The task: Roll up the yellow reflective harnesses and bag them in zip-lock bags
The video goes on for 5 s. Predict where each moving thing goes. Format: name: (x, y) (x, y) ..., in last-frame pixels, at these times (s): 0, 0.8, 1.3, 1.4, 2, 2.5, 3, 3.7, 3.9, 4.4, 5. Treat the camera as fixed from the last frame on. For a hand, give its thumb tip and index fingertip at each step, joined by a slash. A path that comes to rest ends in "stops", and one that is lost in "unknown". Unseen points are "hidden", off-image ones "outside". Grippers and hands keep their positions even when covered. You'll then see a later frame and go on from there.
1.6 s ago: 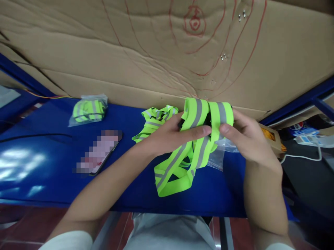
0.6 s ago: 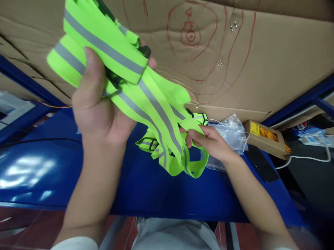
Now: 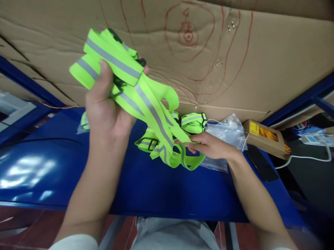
yellow reflective harness: (136, 94) (135, 96) (200, 143) (199, 143) (223, 126) (188, 137) (195, 136) (199, 136) (198, 135) (191, 136) (198, 131)
left hand: (105, 60)/(121, 41) (114, 61)/(133, 55) (213, 151)/(212, 139) (213, 151)/(210, 138) (212, 156)/(219, 151) (205, 135)/(208, 132) (204, 147)/(206, 122) (204, 147)/(202, 139) (207, 137)/(205, 128) (204, 133)/(206, 127) (206, 144)/(207, 131)
right hand: (184, 145)/(195, 154) (199, 146)/(188, 130) (199, 149)/(193, 124) (199, 150)/(192, 124) (225, 124)/(223, 107) (193, 148)/(183, 128) (197, 140)/(193, 123) (210, 140)/(203, 122) (212, 140)/(206, 122) (200, 136)/(188, 122) (204, 132)/(206, 105)

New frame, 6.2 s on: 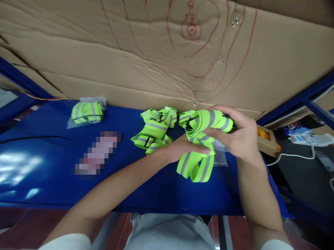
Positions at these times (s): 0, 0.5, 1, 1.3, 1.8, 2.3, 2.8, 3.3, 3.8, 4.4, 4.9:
yellow reflective harness: (204, 131) (203, 135) (190, 127) (202, 130) (199, 120) (187, 119) (186, 149) (187, 153) (194, 166) (185, 150) (184, 146)
clear zip-lock bag: (219, 156) (219, 156) (219, 156) (219, 156) (219, 156) (219, 156) (219, 156) (214, 150) (202, 139) (208, 144) (206, 157)
left hand: (213, 153)/(212, 138) (214, 149)/(213, 143) (205, 124)/(205, 114) (204, 144)/(204, 118) (191, 130)/(198, 114) (194, 122)/(192, 116) (189, 157)/(188, 140) (190, 156)/(188, 144) (199, 173)/(198, 159) (188, 152)/(184, 138) (188, 146)/(185, 137)
right hand: (204, 130)/(208, 111) (213, 129)/(201, 119) (196, 148)/(188, 129) (202, 137)/(200, 108) (205, 125)/(197, 111) (191, 133)/(187, 111) (195, 148)/(191, 131) (209, 161)/(205, 150) (202, 153)/(201, 155) (193, 156)/(198, 158) (200, 147)/(199, 154)

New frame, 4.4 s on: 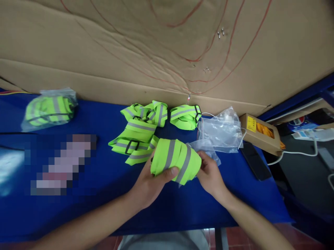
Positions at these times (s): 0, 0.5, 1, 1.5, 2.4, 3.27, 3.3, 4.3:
yellow reflective harness: (176, 160) (175, 153) (178, 159) (181, 164) (187, 171) (190, 179) (190, 180) (194, 198)
clear zip-lock bag: (206, 153) (202, 174) (199, 183) (201, 179) (209, 207) (199, 200) (198, 200) (202, 195)
left hand: (178, 166)/(175, 143) (179, 155)/(177, 140) (185, 164)/(176, 147) (189, 172)/(184, 152) (187, 178)/(191, 155) (188, 189)/(197, 166) (187, 191)/(198, 168) (181, 197)/(201, 190)
right hand: (187, 164)/(193, 166) (195, 156)/(194, 162) (198, 156)/(197, 164) (199, 166)/(197, 162) (191, 192)/(187, 148) (191, 198)/(188, 155) (192, 198)/(189, 155) (190, 192)/(183, 171)

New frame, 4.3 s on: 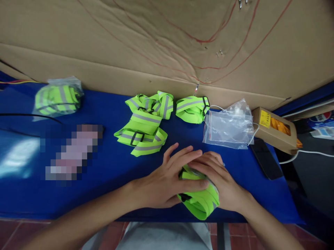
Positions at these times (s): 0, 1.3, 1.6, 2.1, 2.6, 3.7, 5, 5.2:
yellow reflective harness: (199, 194) (195, 173) (192, 177) (210, 160) (205, 160) (201, 171) (198, 175) (199, 176)
clear zip-lock bag: (209, 192) (195, 201) (195, 204) (202, 178) (196, 179) (184, 176) (187, 179) (189, 178)
left hand: (186, 191)/(207, 186) (199, 198)/(205, 171) (202, 202)/(200, 182) (195, 179)/(193, 151) (192, 166)/(186, 154) (189, 162)/(194, 161) (200, 192)/(200, 164) (202, 196)/(201, 165)
right hand: (195, 187)/(189, 166) (185, 188)/(184, 161) (182, 188)/(182, 163) (214, 164)/(213, 141) (210, 168)/(210, 143) (203, 179)/(201, 161) (207, 170)/(204, 164) (206, 173)/(203, 166)

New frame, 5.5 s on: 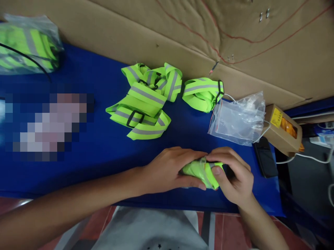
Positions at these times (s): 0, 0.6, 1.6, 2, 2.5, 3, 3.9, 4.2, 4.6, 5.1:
yellow reflective harness: (202, 172) (198, 176) (185, 203) (177, 194) (177, 183) (184, 178) (175, 167) (170, 173) (172, 168) (172, 163)
clear zip-lock bag: (195, 172) (196, 176) (187, 201) (181, 191) (178, 178) (184, 175) (175, 164) (171, 169) (173, 164) (173, 159)
left hand: (208, 195)/(208, 159) (211, 198)/(209, 158) (210, 189)/(204, 185) (206, 173)/(207, 165) (200, 157)/(197, 147) (198, 165)/(200, 158) (187, 135)/(190, 145) (191, 152)/(192, 146) (187, 139)/(189, 145) (184, 125)/(186, 141)
right hand: (212, 169)/(208, 161) (206, 172)/(201, 164) (199, 191)/(190, 174) (231, 245)/(208, 153) (210, 184)/(212, 141) (203, 176)/(201, 154) (206, 149)/(192, 153) (195, 156)/(191, 153) (206, 141)/(202, 133) (201, 150)/(201, 143)

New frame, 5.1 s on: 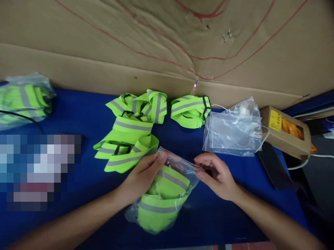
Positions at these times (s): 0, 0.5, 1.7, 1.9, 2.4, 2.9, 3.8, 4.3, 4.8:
yellow reflective harness: (162, 198) (157, 200) (159, 194) (159, 197) (160, 206) (162, 207) (161, 221) stops
clear zip-lock bag: (164, 192) (159, 195) (160, 189) (160, 191) (162, 201) (164, 203) (163, 218) stops
left hand: (171, 152)/(178, 165) (173, 157)/(175, 170) (167, 149)/(175, 158) (169, 153)/(177, 161) (175, 162)/(185, 171) (176, 167)/(181, 174) (181, 180)/(186, 181) (174, 178)/(179, 181) (177, 178)/(181, 180)
right hand: (196, 174)/(194, 166) (194, 188)/(190, 184) (195, 173)/(197, 174) (195, 173)/(200, 177) (195, 182)/(198, 183) (196, 184)/(201, 187) (188, 191)/(198, 194) (188, 192)/(190, 190) (188, 189)/(188, 188)

